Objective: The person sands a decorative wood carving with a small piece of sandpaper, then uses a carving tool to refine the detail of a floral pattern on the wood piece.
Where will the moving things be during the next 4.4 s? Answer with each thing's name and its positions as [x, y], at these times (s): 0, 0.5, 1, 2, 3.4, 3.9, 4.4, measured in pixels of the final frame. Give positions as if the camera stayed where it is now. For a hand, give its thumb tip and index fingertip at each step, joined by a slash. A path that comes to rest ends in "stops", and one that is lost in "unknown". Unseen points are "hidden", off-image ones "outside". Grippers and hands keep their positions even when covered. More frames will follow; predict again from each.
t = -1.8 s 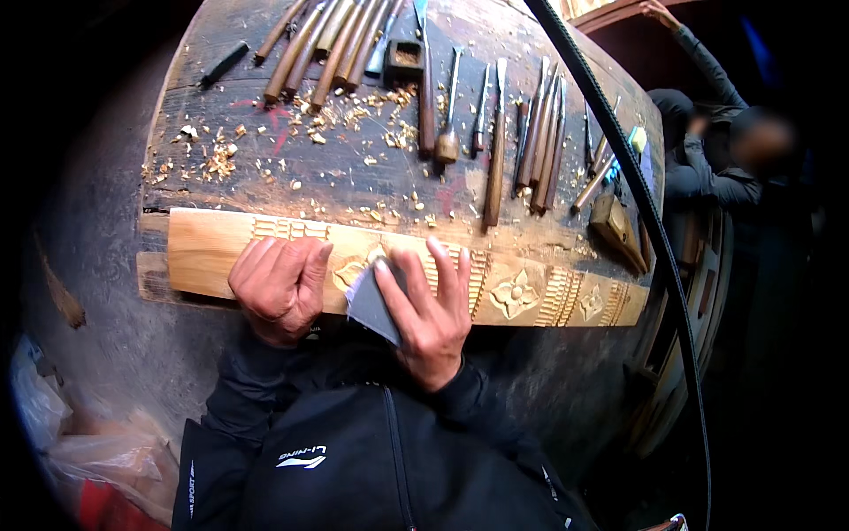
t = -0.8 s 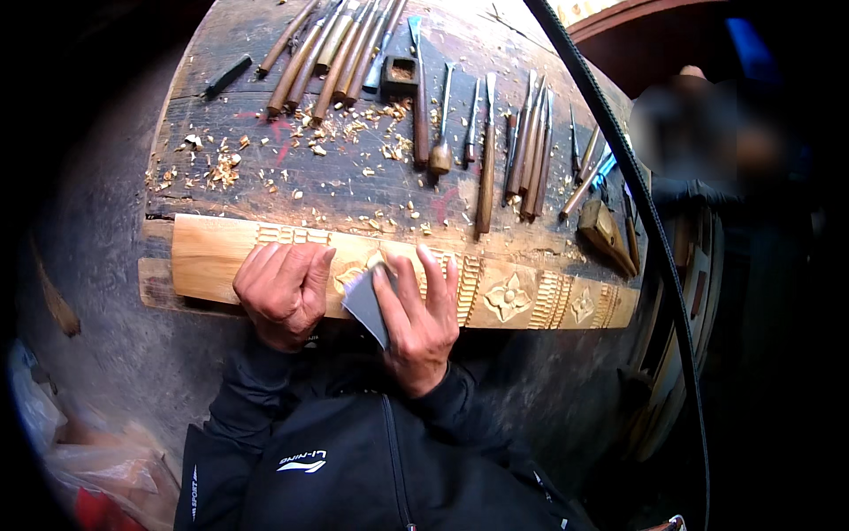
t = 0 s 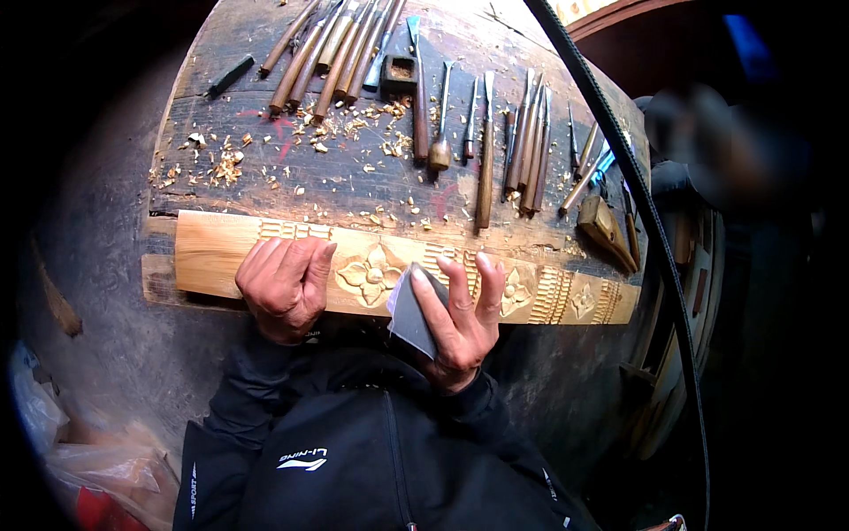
small gray folded sandpaper: [415, 311] [372, 320] [372, 314] [377, 313] [365, 318] [365, 312] [352, 305]
left hand: [329, 242]/[317, 245] [283, 252]/[274, 248] [293, 230]/[286, 226] stops
right hand: [398, 312]/[414, 275] [382, 315]/[368, 286] [384, 309]/[364, 279] [384, 308]/[366, 279] [376, 312]/[367, 281] [362, 321]/[362, 282] [355, 308]/[349, 273]

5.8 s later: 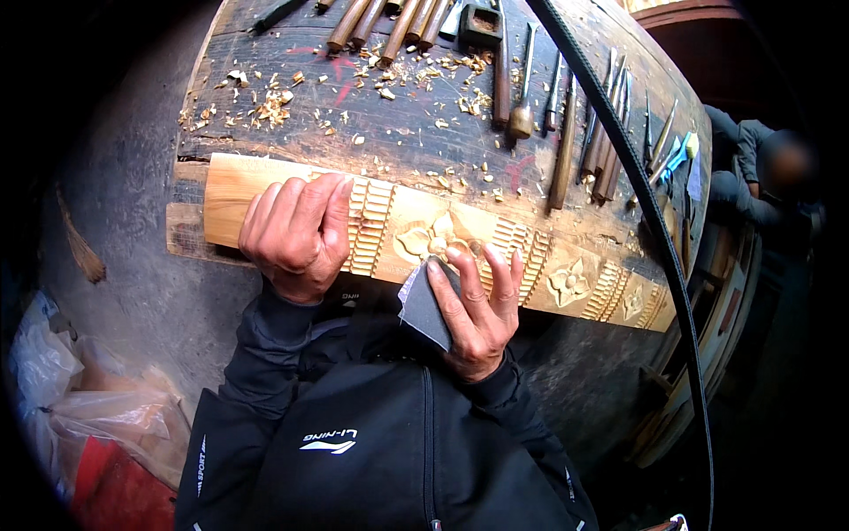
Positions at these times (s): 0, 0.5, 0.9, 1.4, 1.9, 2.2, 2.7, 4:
small gray folded sandpaper: [427, 304] [420, 294] [417, 292] [421, 292] [414, 288] [421, 293] [417, 289] [349, 243]
left hand: [345, 182]/[337, 177] [343, 181]/[335, 176] [346, 181]/[338, 176] [342, 182]/[334, 177] [340, 180]/[331, 177] [340, 179]/[331, 176] [337, 175]/[330, 172] [371, 242]/[357, 219]
right hand: [433, 297]/[432, 266] [423, 289]/[425, 260] [424, 289]/[424, 255] [413, 293]/[424, 254] [422, 286]/[423, 255] [431, 290]/[428, 258] [429, 285]/[425, 252] [514, 246]/[536, 224]

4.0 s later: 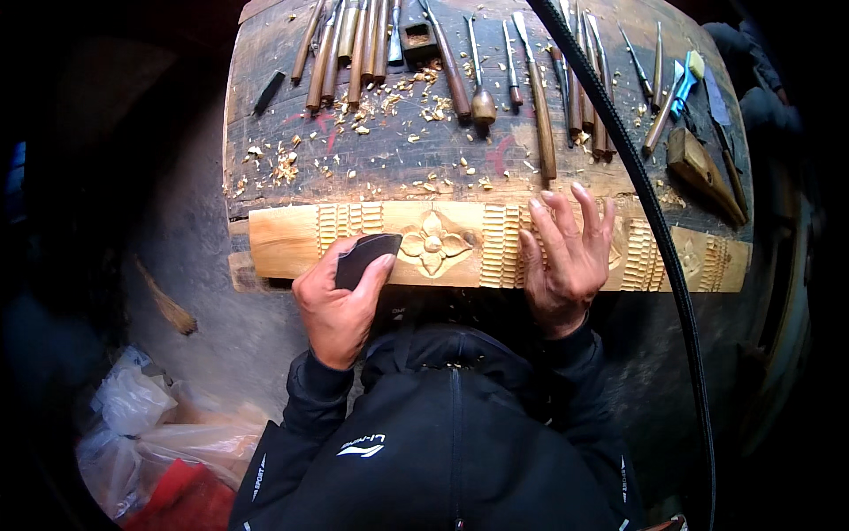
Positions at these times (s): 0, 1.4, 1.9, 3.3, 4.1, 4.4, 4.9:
small gray folded sandpaper: [365, 259] [401, 239] [394, 252] [343, 248] [396, 257] [398, 256] [410, 279]
left hand: [383, 255]/[369, 238] [419, 229]/[404, 230] [410, 244]/[395, 246] [365, 237]/[349, 238] [412, 242]/[395, 246] [416, 240]/[397, 244] [414, 277]/[396, 249]
right hand: [524, 230]/[534, 201] [514, 228]/[525, 201] [518, 230]/[528, 204] [519, 229]/[528, 202] [517, 231]/[526, 204] [519, 229]/[527, 204] [455, 320]/[457, 275]

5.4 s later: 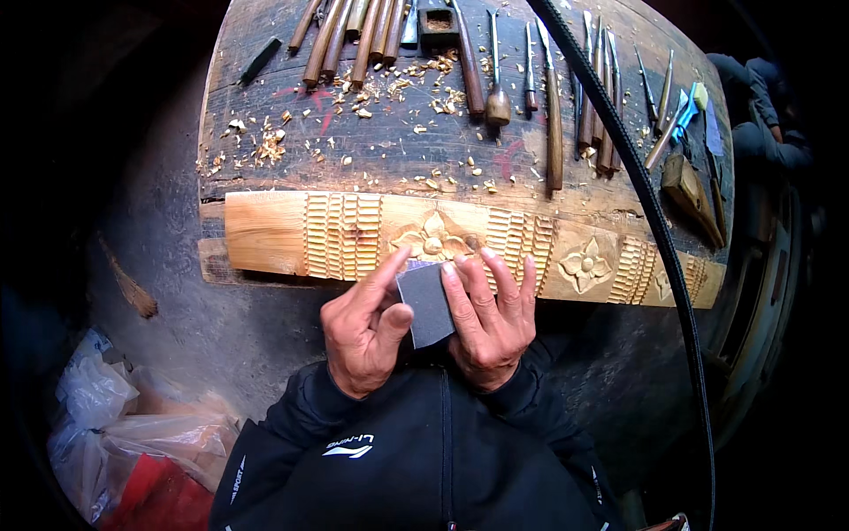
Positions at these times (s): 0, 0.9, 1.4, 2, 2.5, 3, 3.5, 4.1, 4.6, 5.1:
small gray folded sandpaper: [427, 303] [414, 273] [422, 271] [422, 273] [463, 305] [469, 298] [475, 298] [483, 295] [471, 294] [462, 288]
left hand: [415, 299]/[395, 245] [361, 205]/[355, 195] [362, 204]/[355, 193] [361, 204]/[353, 195] [361, 203]/[356, 193] [360, 206]/[358, 194] [368, 211]/[360, 198] [366, 207]/[360, 195] [359, 209]/[357, 197] [359, 207]/[357, 195]
right hand: [455, 297]/[449, 267] [456, 286]/[438, 242] [465, 276]/[444, 235] [453, 273]/[436, 236] [476, 291]/[467, 265] [489, 280]/[466, 260] [492, 275]/[466, 259] [494, 269]/[463, 256] [491, 272]/[460, 257] [484, 269]/[454, 250]

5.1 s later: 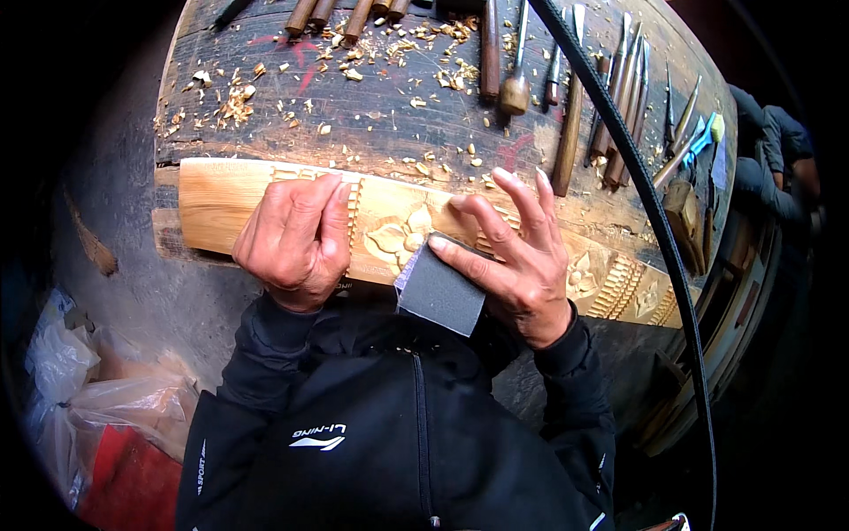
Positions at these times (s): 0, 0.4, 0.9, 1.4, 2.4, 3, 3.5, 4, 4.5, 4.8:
small gray folded sandpaper: [442, 287] [453, 299] [459, 315] [417, 290] [389, 282] [399, 261] [398, 251] [417, 363] [310, 258] [321, 218]
left hand: [338, 185]/[337, 173] [341, 185]/[340, 173] [341, 184]/[338, 171] [346, 185]/[340, 173] [339, 184]/[335, 173] [334, 186]/[334, 172] [334, 185]/[333, 172] [396, 367]/[397, 301] [333, 257]/[326, 238] [349, 229]/[337, 215]
right hand: [467, 269]/[439, 246] [477, 277]/[454, 256] [480, 291]/[467, 273] [448, 276]/[430, 247] [420, 274]/[411, 241] [438, 262]/[425, 224] [445, 253]/[421, 212] [415, 352]/[424, 334] [456, 292]/[485, 267] [522, 239]/[544, 221]

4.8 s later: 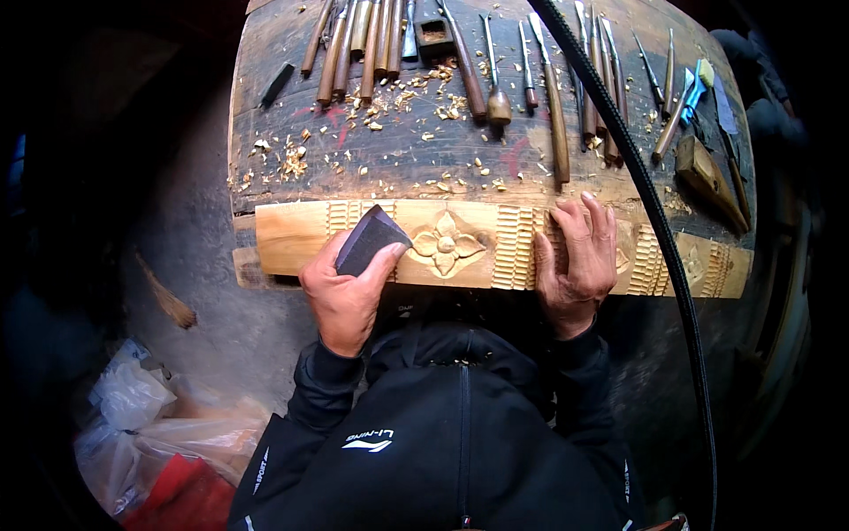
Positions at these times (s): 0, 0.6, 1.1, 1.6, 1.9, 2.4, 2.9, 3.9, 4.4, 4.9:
small gray folded sandpaper: [370, 240] [373, 238] [391, 243] [401, 249] [394, 250] [404, 236] [420, 224] [407, 237] stops
left hand: [393, 246]/[383, 237] [395, 242]/[376, 233] [405, 236]/[390, 233] [401, 240]/[392, 241] [404, 236]/[388, 237] [412, 234]/[394, 233] [428, 216]/[411, 221] [415, 228]/[397, 229] [400, 236]/[386, 233] [397, 240]/[392, 234]

